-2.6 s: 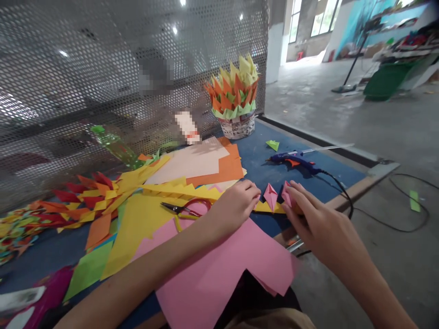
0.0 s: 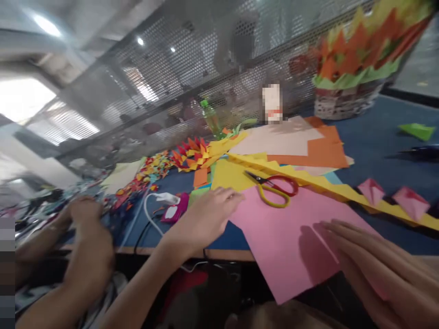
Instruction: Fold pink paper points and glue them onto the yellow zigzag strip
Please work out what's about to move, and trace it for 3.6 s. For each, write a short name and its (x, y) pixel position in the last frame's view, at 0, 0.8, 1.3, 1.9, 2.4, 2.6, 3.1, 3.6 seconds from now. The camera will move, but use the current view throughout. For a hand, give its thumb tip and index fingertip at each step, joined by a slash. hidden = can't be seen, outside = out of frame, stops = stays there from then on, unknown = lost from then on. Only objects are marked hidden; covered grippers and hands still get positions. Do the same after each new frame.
small pink paper piece: hidden hidden (283, 240) (297, 233) (294, 226) (293, 226) (298, 229) (292, 219)
left hand: (233, 205)/(245, 198) (266, 266)/(275, 247) (263, 259)/(275, 244) (284, 231)/(288, 223) (280, 222)/(284, 220) (280, 223)/(284, 221) (278, 217)/(283, 215) (279, 215)/(283, 216)
right hand: (330, 270)/(311, 236) (313, 257)/(291, 231) (318, 256)/(294, 229) (323, 249)/(303, 226) (329, 252)/(302, 231) (332, 255)/(300, 227) (323, 268)/(305, 250) (312, 253)/(296, 233)

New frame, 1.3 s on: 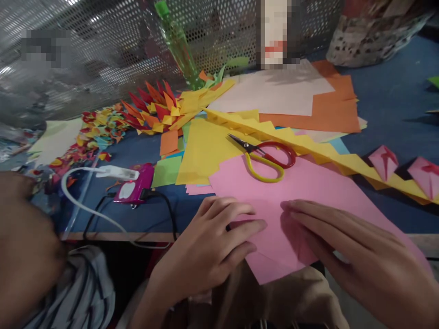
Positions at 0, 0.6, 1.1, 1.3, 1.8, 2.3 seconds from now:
small pink paper piece: (274, 224) (294, 217) (289, 206) (287, 206) (291, 208) (287, 197)
left hand: (250, 245)/(265, 228) (279, 215)/(284, 204) (273, 202)/(278, 199) (273, 203)/(278, 200) (270, 196)/(277, 193) (272, 194)/(277, 194)
right hand: (314, 240)/(291, 213) (323, 235)/(305, 210) (326, 235)/(299, 213) (329, 237)/(299, 210) (310, 245)/(296, 230) (306, 236)/(291, 214)

